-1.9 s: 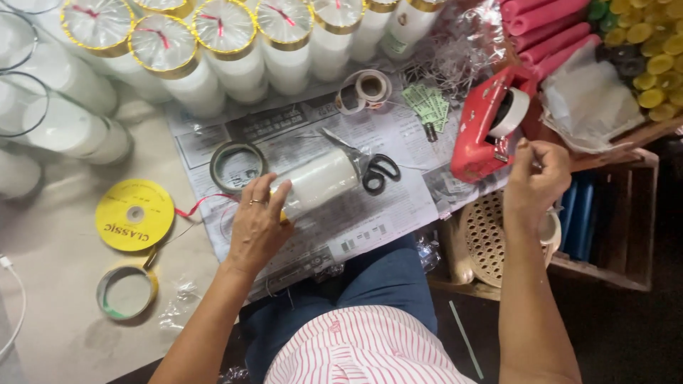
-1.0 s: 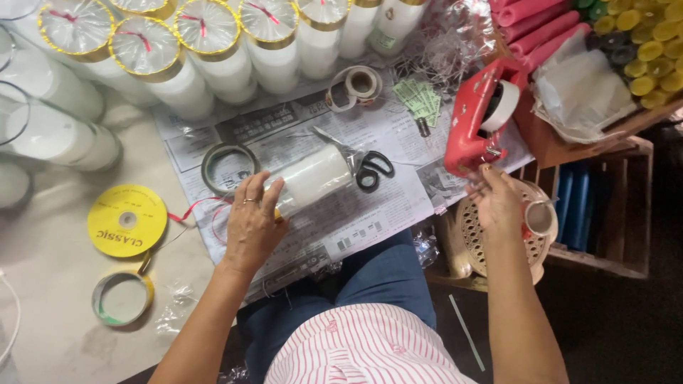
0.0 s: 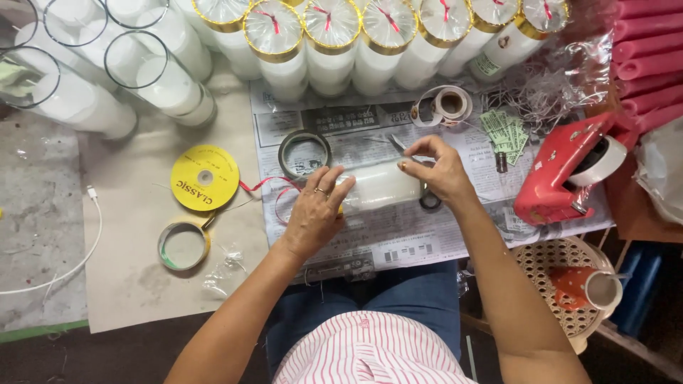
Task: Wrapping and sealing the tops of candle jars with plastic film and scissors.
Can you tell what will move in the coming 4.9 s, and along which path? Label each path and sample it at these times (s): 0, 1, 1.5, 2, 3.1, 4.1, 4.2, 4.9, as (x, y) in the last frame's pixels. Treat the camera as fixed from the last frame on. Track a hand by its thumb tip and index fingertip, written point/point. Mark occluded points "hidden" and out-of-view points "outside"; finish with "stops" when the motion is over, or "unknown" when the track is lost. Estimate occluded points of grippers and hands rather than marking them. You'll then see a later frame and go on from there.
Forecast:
white candle jar with gold rim in plastic film: (379, 187) (383, 191) (383, 191) (365, 193) (392, 192) (398, 186) stops
left hand: (335, 213)/(352, 180) (344, 216)/(352, 181) (343, 216)/(352, 181) (345, 217)/(343, 178) (402, 189)/(390, 169) (407, 177)/(405, 139) (404, 173)/(408, 147) (407, 189)/(409, 173)
right hand: (402, 165)/(410, 151) (593, 198)/(593, 200) (537, 224)/(538, 227) (362, 210)/(362, 197) (384, 213)/(384, 210) (392, 216)/(413, 183) (399, 202)/(405, 183) (416, 182)/(407, 177)

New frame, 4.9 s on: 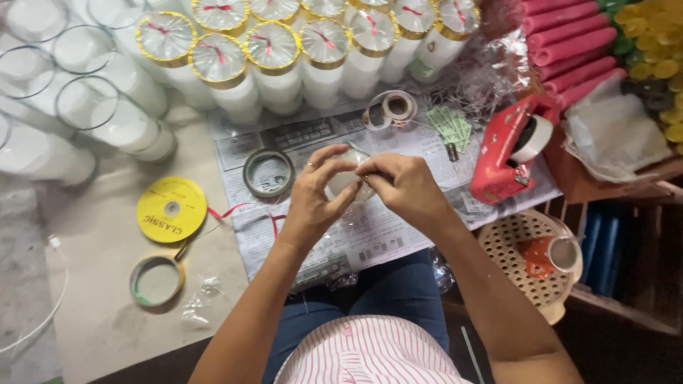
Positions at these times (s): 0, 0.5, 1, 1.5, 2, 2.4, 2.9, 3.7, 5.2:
white candle jar with gold rim in plastic film: (350, 179) (352, 178) (356, 178) (353, 180) (352, 176) (353, 180) (355, 182) (354, 182) (369, 228)
left hand: (358, 184)/(356, 168) (359, 184)/(354, 169) (363, 183)/(356, 173) (357, 180)/(351, 173) (347, 177)/(349, 170) (350, 178)/(346, 173) (352, 181)/(349, 178) (349, 178)/(348, 173) (371, 208)/(362, 195)
right hand: (365, 177)/(356, 173) (524, 171)/(525, 173) (514, 202)/(515, 203) (400, 198)/(395, 190) (354, 180)/(361, 160) (363, 132)/(363, 132) (524, 175)/(524, 177) (442, 189)/(438, 192) (397, 216)/(387, 196)

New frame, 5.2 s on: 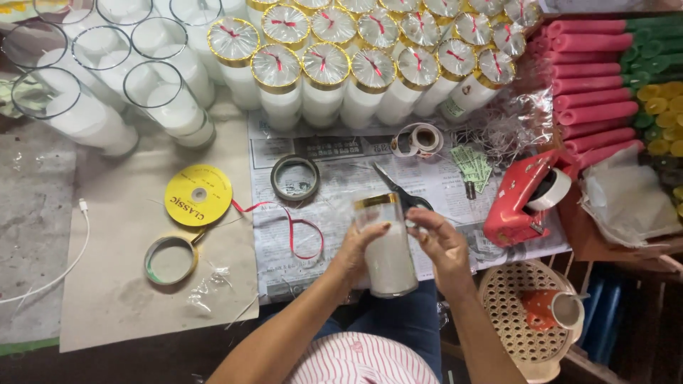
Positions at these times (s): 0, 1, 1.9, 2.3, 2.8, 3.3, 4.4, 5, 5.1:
white candle jar with gold rim in plastic film: (386, 245) (381, 201) (376, 197) (376, 197) (376, 197) hidden (369, 205) (374, 192) (374, 189)
thin white tie string: hidden hidden hidden (494, 133) (526, 121) (459, 191) hidden hidden hidden
left hand: (391, 226)/(382, 213) (380, 197)/(378, 189) (307, 215)/(309, 205) (297, 219)/(298, 206) (395, 181)/(409, 173) (449, 165)/(453, 169) (391, 196)/(384, 181) (404, 189)/(410, 187) (401, 216)/(391, 143)
right hand: (419, 236)/(411, 217) (365, 226)/(383, 159) (458, 158)/(456, 155) (497, 124)/(498, 119) (526, 137)/(514, 142) (481, 199)/(463, 193) (374, 207)/(378, 180) (382, 194)/(388, 199) (373, 184)/(375, 187)

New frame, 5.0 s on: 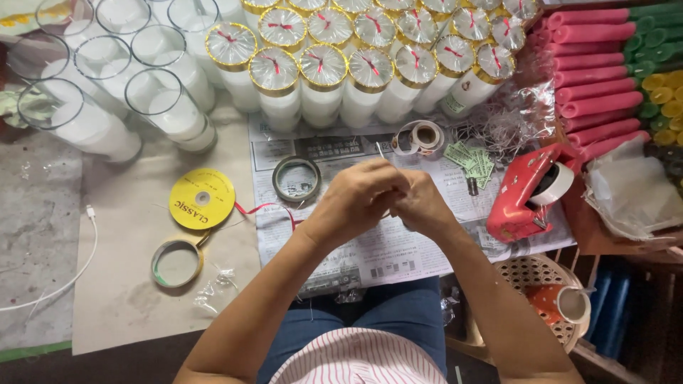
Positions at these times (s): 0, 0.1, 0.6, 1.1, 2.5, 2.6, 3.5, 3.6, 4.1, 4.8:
white candle jar with gold rim in plastic film: (371, 196) (371, 194) (377, 205) (379, 195) (387, 199) (389, 199) (518, 282) (473, 263) (383, 218) (388, 207)
thin white tie string: hidden hidden (394, 189) (397, 179) (401, 189) (400, 192) (385, 189) (384, 189) (374, 187) (392, 229)
left hand: (401, 193)/(406, 191) (398, 220)/(386, 148) (392, 200)/(390, 197) (388, 190)/(387, 193) (385, 184)/(383, 193) (380, 182)/(381, 191) (492, 265)/(508, 270) (444, 265)/(451, 269) (380, 206)/(381, 213) (374, 200)/(381, 207)
right hand: (380, 198)/(385, 203) (370, 188)/(372, 191) (395, 195)/(391, 192) (399, 156)/(390, 189) (411, 197)/(403, 195) (408, 207)/(400, 205) (454, 237)/(435, 226) (432, 235)/(417, 217) (400, 179)/(393, 195) (418, 217)/(412, 225)

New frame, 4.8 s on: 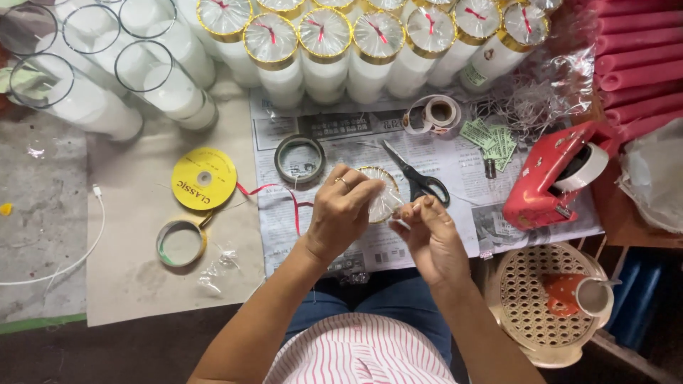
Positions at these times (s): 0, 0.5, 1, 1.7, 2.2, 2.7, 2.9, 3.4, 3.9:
white candle jar with gold rim in plastic film: (379, 196) (532, 301) (426, 275) (385, 198) (376, 206) (375, 205) (363, 199) stops
thin white tie string: (395, 214) (409, 221) (431, 231) (390, 223) hidden hidden hidden (354, 183) (360, 186)
left hand: (374, 184)/(382, 191) outside/(547, 328) (426, 270)/(430, 261) (381, 185)/(385, 192) (377, 186)/(374, 186) (376, 187)/(365, 181) (356, 191)/(353, 195) stops
right hand: (425, 201)/(418, 209) (444, 222)/(444, 230) (469, 224)/(463, 238) (417, 219)/(403, 230) (381, 236)/(373, 246) (341, 247)/(348, 256) (322, 215)/(326, 226) (353, 169)/(363, 170) (350, 160)/(355, 157)

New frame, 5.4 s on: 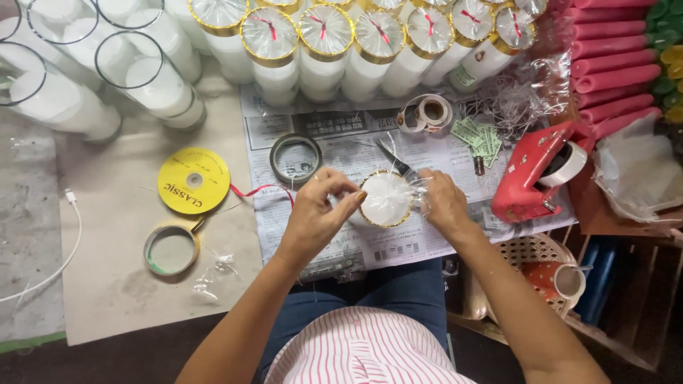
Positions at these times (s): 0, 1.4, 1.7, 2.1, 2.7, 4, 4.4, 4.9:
black-handled scissors: (407, 172) (448, 227) (425, 182) (413, 171) stops
red ribbon: (280, 188) (280, 188) (280, 188) (286, 198) (308, 235) (316, 154) (329, 133) (321, 161)
left hand: (363, 195)/(360, 194) (334, 231)/(320, 233) (273, 282)/(277, 256) (319, 231)/(318, 234) (357, 276)/(355, 239) (372, 167)/(372, 164) (389, 154)/(383, 148) (379, 175)/(376, 177)
right hand: (422, 199)/(420, 181) (457, 265)/(432, 222) (427, 202)/(430, 179) (414, 237)/(410, 239) (372, 250)/(370, 245) (387, 184)/(386, 182) (393, 180)/(380, 184) (388, 176)/(385, 181)

